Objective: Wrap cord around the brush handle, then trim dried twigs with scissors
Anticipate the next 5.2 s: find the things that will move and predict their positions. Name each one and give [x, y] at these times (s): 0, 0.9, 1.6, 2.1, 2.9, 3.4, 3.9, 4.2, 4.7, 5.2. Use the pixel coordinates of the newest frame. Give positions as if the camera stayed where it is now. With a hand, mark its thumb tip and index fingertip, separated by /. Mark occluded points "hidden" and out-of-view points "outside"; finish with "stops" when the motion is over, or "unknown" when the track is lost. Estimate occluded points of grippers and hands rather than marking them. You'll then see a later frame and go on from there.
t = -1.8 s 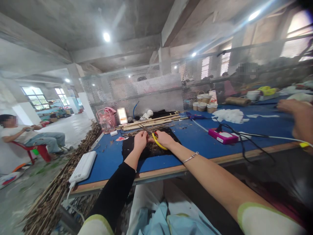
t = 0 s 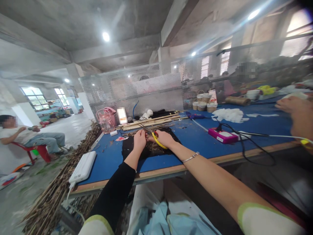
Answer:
yellow and red handled scissors: [152, 133] [152, 134] [152, 134] [152, 134] [152, 134] [175, 128] stops
left hand: [144, 131]/[147, 133] [145, 132]/[148, 134] [145, 131]/[147, 134] [145, 133]/[147, 134] [145, 132]/[147, 135] [149, 139]/[147, 143] [132, 134]/[132, 134] [129, 131]/[130, 130] [133, 132]/[133, 130] [131, 129]/[132, 129]
right hand: [149, 140]/[156, 136] [148, 141]/[154, 136] [149, 139]/[155, 138] [149, 142]/[154, 135] [149, 140]/[155, 137] [170, 130]/[176, 132] stops

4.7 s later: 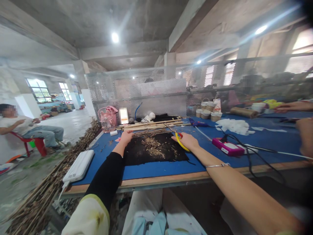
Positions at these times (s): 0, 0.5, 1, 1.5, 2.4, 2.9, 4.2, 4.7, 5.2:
yellow and red handled scissors: [176, 134] [178, 133] [185, 127] [180, 129] [179, 131] [175, 134] [173, 136] [175, 133] [185, 143]
thin dried twig: hidden hidden [147, 122] [143, 112] [142, 127] [159, 131] [159, 135] [157, 139] [154, 133]
left hand: [134, 133]/[133, 131] [133, 130]/[133, 131] [132, 127]/[134, 133] [128, 124]/[130, 128] [128, 124]/[133, 131] [150, 127]/[154, 127] [147, 126]/[152, 131] [140, 124]/[144, 129] [152, 128]/[154, 129]
right hand: [172, 137]/[179, 139] [173, 136]/[180, 138] [180, 128]/[185, 128] [177, 131]/[181, 131] [176, 134]/[179, 132] [169, 136]/[172, 137] [167, 140]/[168, 138] [171, 137]/[176, 138] [158, 133]/[161, 138]

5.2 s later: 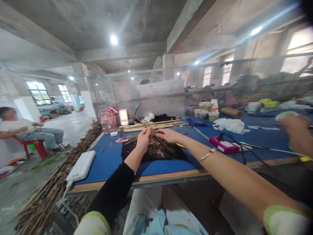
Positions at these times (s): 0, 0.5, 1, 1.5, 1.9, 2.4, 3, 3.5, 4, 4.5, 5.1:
thin dried twig: [153, 133] [156, 130] [153, 121] [153, 119] [156, 124] [165, 131] hidden hidden hidden hidden hidden
left hand: [151, 128]/[153, 130] [156, 133]/[158, 132] [150, 124]/[150, 126] [151, 119]/[152, 115] [153, 126]/[155, 127] [150, 120]/[152, 121] [133, 139]/[131, 138] [126, 138]/[125, 135] [133, 143]/[131, 142] [137, 143]/[137, 143] [155, 137]/[155, 136]
right hand: [157, 134]/[160, 138] [157, 128]/[162, 136] [154, 121]/[156, 122] [154, 119]/[151, 120] [159, 124]/[161, 126] [160, 120]/[161, 123] [162, 135]/[163, 135] [171, 134]/[171, 131] [180, 139]/[183, 137] stops

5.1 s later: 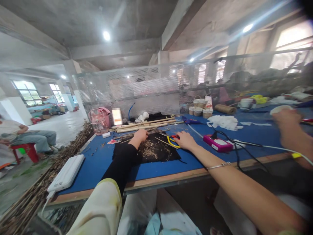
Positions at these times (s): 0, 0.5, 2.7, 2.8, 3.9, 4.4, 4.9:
yellow and red handled scissors: [170, 140] [170, 140] hidden [156, 132] [144, 135] [146, 135] [147, 137]
thin dried twig: hidden hidden [127, 145] [126, 147] [137, 128] [136, 127] [139, 132]
left hand: [148, 137]/[148, 135] [141, 136]/[140, 137] [151, 141]/[148, 140] [144, 137]/[144, 135] [138, 129]/[141, 127] [134, 129]/[136, 126] [137, 133]/[140, 131]

